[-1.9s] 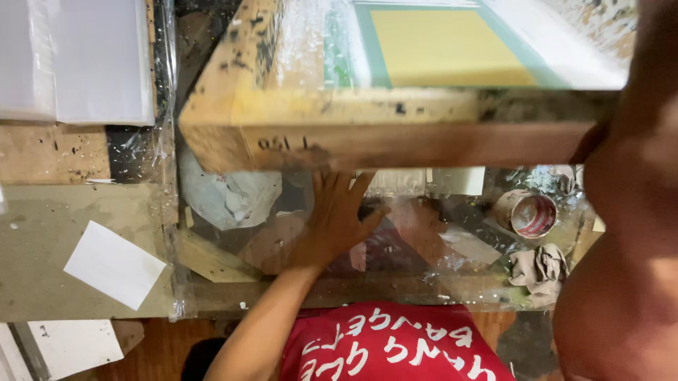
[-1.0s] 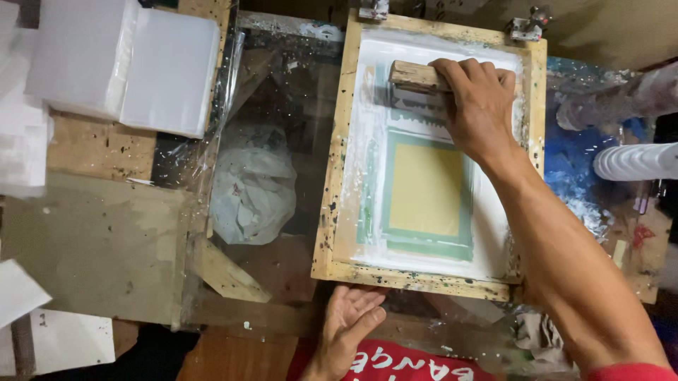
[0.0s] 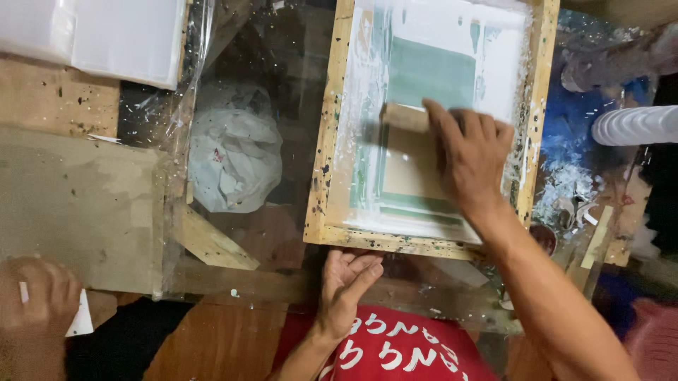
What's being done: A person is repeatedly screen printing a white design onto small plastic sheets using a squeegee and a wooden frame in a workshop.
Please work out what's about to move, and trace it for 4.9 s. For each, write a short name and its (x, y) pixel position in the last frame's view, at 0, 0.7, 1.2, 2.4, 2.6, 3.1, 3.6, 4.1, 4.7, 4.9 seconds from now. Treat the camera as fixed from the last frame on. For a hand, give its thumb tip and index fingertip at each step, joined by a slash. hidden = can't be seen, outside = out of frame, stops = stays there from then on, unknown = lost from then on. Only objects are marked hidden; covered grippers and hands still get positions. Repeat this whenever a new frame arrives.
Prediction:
wooden screen printing frame: (432, 116) (432, 110) (430, 112) (467, 46) (461, 46) (463, 61) (461, 69) (453, 84) (436, 117) (435, 115)
wooden-handled squeegee: (426, 121) (413, 191) (414, 115) hidden hidden hidden hidden hidden (430, 228) (432, 172)
white printed plastic sheet: hidden hidden hidden hidden hidden hidden (225, 154) (211, 161) stops
left hand: (377, 272)/(358, 266) (365, 247)/(363, 245) (367, 247)/(364, 249) (380, 109)/(377, 125) (378, 116)/(376, 128) (361, 111)/(367, 114) (150, 135)/(121, 103) (413, 263)/(387, 216) (379, 282)/(353, 268) (380, 281)/(355, 262)
right hand: (440, 130)/(433, 105) (423, 208)/(411, 173) (425, 131)/(418, 99) (660, 164)/(662, 136) (659, 171)/(661, 145) (652, 152)/outside (644, 199)/(641, 178) unknown

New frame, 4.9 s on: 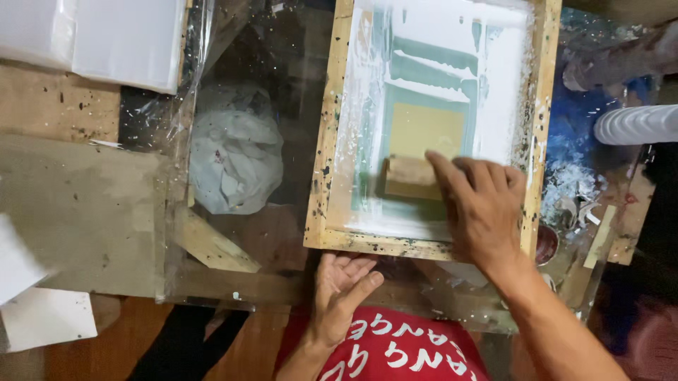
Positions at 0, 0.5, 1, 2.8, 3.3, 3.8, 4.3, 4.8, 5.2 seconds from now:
wooden screen printing frame: (432, 116) (434, 112) (430, 118) (441, 83) stops
wooden-handled squeegee: (429, 175) (435, 153) (448, 22) outside stops
left hand: (377, 284)/(352, 265) (373, 273)/(353, 262) (370, 267)/(357, 250) (279, 287)/(288, 278) (144, 157)/(147, 145) (146, 101)/(127, 93) (143, 98)/(120, 89) (131, 92)/(108, 83) (136, 93)/(113, 87)
right hand: (446, 178)/(435, 156) (455, 169)/(444, 134) (463, 44)/(460, 5) (485, 238)/(500, 218) (270, 110)/(251, 78) outside outside stops

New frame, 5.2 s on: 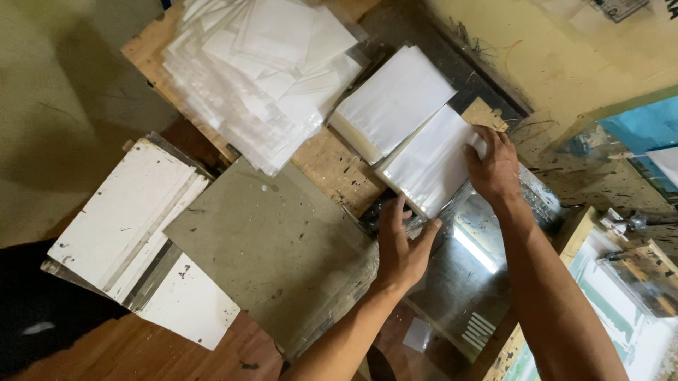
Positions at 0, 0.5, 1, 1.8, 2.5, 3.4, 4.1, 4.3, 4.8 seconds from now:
thin bunch of plastic sheets: hidden hidden hidden (427, 159) (428, 160) (435, 250) outside outside outside
left hand: (441, 231)/(405, 202) (445, 229)/(406, 200) (430, 215)/(402, 195) (433, 220)/(397, 192) (420, 202)/(395, 185) (405, 290)/(399, 299) outside outside outside
right hand: (466, 152)/(474, 133) (467, 152)/(475, 133) (467, 153)/(474, 133) (468, 152)/(473, 132) (468, 153)/(472, 133) (459, 277)/(444, 251) outside outside outside

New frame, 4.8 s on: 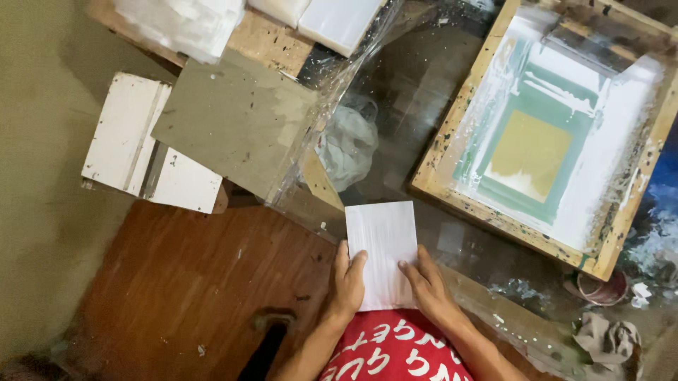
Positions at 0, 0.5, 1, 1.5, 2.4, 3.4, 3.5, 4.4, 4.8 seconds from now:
wooden screen printing frame: (546, 132) (546, 132) (546, 132) (587, 109) (628, 72) (619, 75) (620, 74) (621, 73) (615, 74)
thin bunch of plastic sheets: (382, 255) (378, 246) (374, 238) (434, 204) (512, 181) (508, 189) (514, 188) (514, 194) (529, 191)
left hand: (361, 258)/(363, 247) (358, 252)/(344, 239) (355, 240)/(354, 233) (421, 191)/(399, 179) (510, 142)/(509, 124) (498, 156)/(499, 154) (494, 160)/(502, 164) (490, 162)/(505, 151) (506, 159)/(519, 148)
right hand: (405, 269)/(420, 253) (393, 264)/(397, 268) (529, 263)/(555, 224) (634, 231)/outside outside outside outside outside outside

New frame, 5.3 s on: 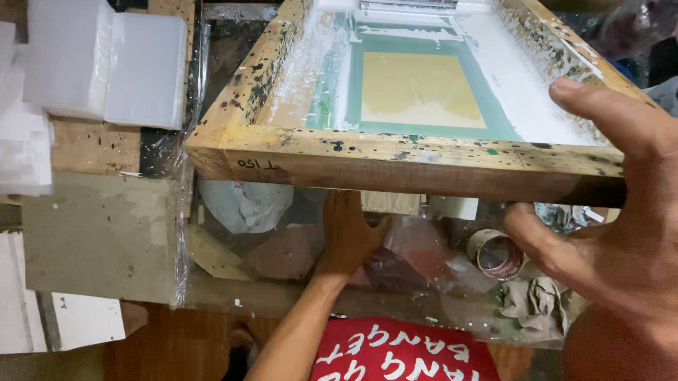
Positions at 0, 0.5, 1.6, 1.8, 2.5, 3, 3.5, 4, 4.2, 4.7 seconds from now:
wooden screen printing frame: (413, 79) (415, 81) (419, 115) (416, 131) (382, 150) (402, 133) (404, 134) (400, 131) (401, 127) (397, 130)
wooden-handled squeegee: (408, 4) (408, 4) (408, 4) (408, 4) (408, 4) outside outside (391, 82) (391, 184) (384, 210)
left hand: (390, 224)/(364, 192) (388, 221)/(365, 186) (348, 310)/(330, 248) (348, 294)/(334, 265) (338, 284)/(323, 281) (346, 262)/(338, 276) (350, 265)/(348, 258) (347, 271)/(343, 246) (348, 271)/(340, 279) (351, 268)/(340, 277)
right hand: (531, 198)/(576, 100) (533, 199)/(576, 103) (476, 251)/(536, 201) (490, 294)/(584, 280) (590, 266)/(648, 263) (424, 30)/outside (430, 22)/outside (406, 93)/(407, 77) (406, 191)/(401, 178) (397, 220)/(394, 202)

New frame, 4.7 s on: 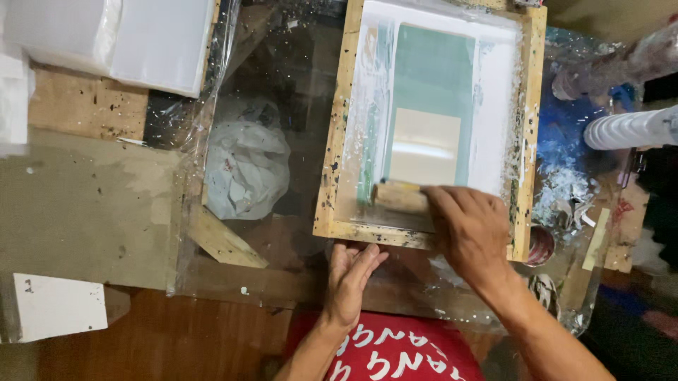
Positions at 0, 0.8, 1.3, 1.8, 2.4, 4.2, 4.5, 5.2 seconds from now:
wooden screen printing frame: (432, 122) (429, 118) (433, 119) (427, 125) (430, 126) (481, 48) (468, 61) hidden
wooden-handled squeegee: (418, 199) (416, 190) (421, 132) (414, 181) (412, 180) hidden hidden hidden
left hand: (373, 256)/(360, 266) (372, 244)/(364, 236) (372, 245)/(362, 243) (371, 244)/(363, 243) (374, 249)/(365, 247) (396, 112)/(389, 108) (378, 123)/(379, 124) (405, 104)/(404, 111)
right hand: (431, 210)/(427, 192) (427, 211)/(419, 180) (431, 163)/(424, 122) (431, 212)/(418, 168) (423, 205)/(414, 165) (673, 148)/(662, 127) (638, 163)/(639, 140) unknown

